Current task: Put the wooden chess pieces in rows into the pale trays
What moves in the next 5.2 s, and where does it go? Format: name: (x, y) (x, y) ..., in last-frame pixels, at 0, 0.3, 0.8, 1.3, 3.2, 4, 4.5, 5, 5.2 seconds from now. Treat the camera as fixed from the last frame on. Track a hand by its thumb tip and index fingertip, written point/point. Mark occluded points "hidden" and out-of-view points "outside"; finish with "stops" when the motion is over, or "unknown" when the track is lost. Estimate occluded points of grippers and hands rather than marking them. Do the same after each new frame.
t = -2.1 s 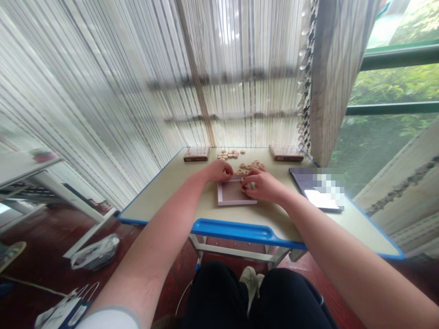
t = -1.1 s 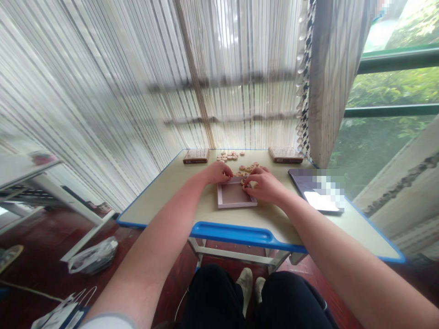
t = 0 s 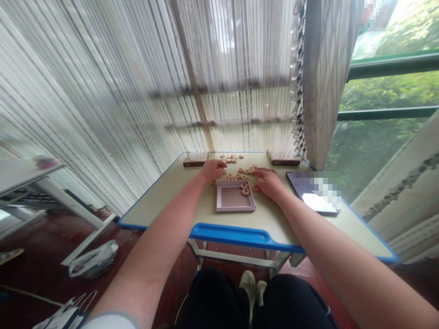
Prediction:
left hand: (221, 170)/(226, 169) (212, 170)/(220, 168) (218, 172)/(224, 171) (223, 174)/(225, 169) (225, 162)/(227, 165) (218, 165)/(220, 165) (224, 170)/(223, 170) (221, 169)/(225, 167) (217, 171)/(211, 172)
right hand: (257, 176)/(250, 173) (258, 177)/(251, 174) (259, 178)/(253, 174) (264, 177)/(259, 169) (258, 175)/(254, 174) stops

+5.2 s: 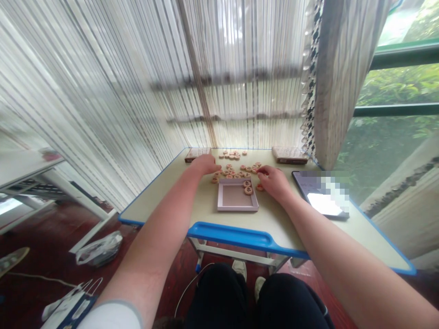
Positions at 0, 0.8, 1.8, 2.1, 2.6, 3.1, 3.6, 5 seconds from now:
round wooden chess piece: (214, 180) (215, 180) (214, 179) (219, 170) (244, 172) (245, 172) (246, 183) (248, 183)
left hand: (220, 168)/(214, 170) (220, 182)/(217, 180) (214, 185)/(215, 180) (221, 174)/(222, 170) (247, 173)/(246, 170) (243, 166)/(241, 164) (237, 180)/(237, 177) (223, 172)/(229, 169)
right hand: (261, 173)/(256, 173) (259, 174)/(255, 173) (259, 174)/(254, 173) (259, 174)/(254, 173) (248, 177)/(248, 173) (249, 175)/(248, 170) (247, 183)/(249, 180) (259, 172)/(256, 165)

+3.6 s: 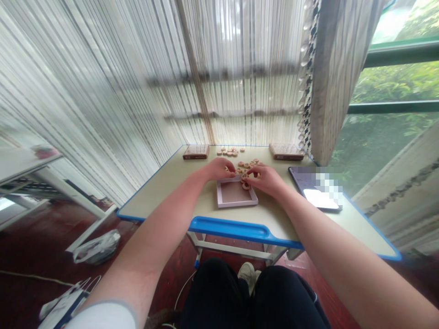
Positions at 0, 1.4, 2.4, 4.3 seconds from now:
left hand: (235, 176)/(235, 174) (221, 168)/(227, 166) (219, 168)/(225, 168) unknown
right hand: (245, 179)/(247, 176) (257, 169)/(254, 162) (259, 171)/(253, 169) (258, 170)/(254, 166)

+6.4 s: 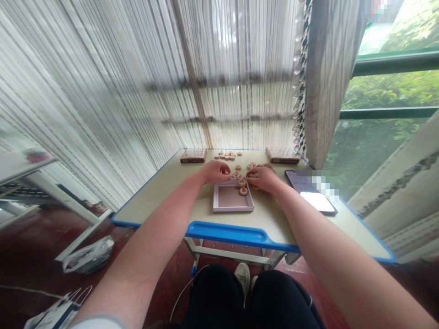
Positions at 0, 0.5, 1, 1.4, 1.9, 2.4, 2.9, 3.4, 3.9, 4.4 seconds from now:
round wooden chess piece: (248, 175) (245, 174) (241, 185) (240, 185) (240, 186) (241, 185) (241, 185) (241, 185) (241, 185) hidden
round wooden chess piece: hidden hidden hidden hidden hidden (220, 171) (221, 170) (228, 166) (235, 170) (236, 183)
left hand: (230, 177)/(230, 174) (226, 180)/(229, 179) (225, 179)/(228, 178) (225, 179)/(228, 179) (216, 167)/(218, 169) (219, 173)/(222, 171) (224, 173)/(221, 170) (231, 167)/(228, 164) (236, 171)/(236, 167) (227, 167)/(226, 161)
right hand: (247, 178)/(248, 175) (245, 176)/(247, 172) (241, 188)/(244, 182) (241, 187)/(241, 181) (241, 186)/(240, 182) (245, 180)/(243, 175) (247, 179)/(244, 174) (245, 179)/(240, 172) (238, 176)/(236, 166) (239, 186)/(238, 180)

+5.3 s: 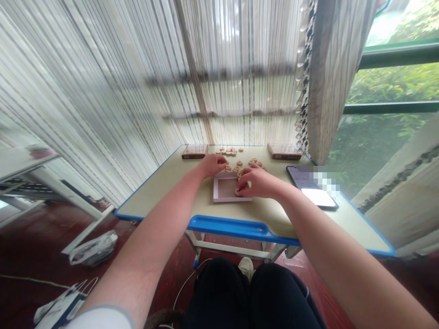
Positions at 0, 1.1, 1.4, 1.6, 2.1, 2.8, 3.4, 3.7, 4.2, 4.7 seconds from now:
right hand: (239, 192)/(241, 191) (246, 190)/(243, 191) (245, 190)/(242, 190) (245, 190)/(241, 190) (245, 190)/(242, 189) (245, 189)/(242, 188) (256, 172)/(252, 170) (254, 172)/(245, 171) (267, 161)/(261, 157) (251, 173)/(247, 172)

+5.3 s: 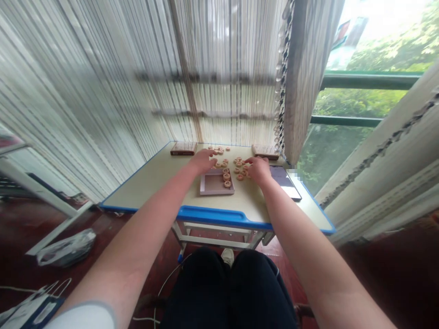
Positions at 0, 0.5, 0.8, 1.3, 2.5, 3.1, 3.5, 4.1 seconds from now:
round wooden chess piece: hidden hidden (205, 164) (205, 164) (202, 159) (222, 166) (233, 168) (229, 182)
left hand: (217, 160)/(218, 156) (209, 163)/(211, 160) (202, 163)/(206, 162) (205, 168)/(207, 164) (203, 158)/(202, 158) (223, 165)/(222, 163) (208, 160)/(208, 156) (207, 163)/(206, 162)
right hand: (250, 167)/(245, 163) (241, 168)/(237, 166) (237, 169)/(235, 167) (236, 168)/(234, 166) (238, 164)/(233, 160) (223, 170)/(222, 164) (231, 171)/(232, 168) (232, 186)/(232, 180)

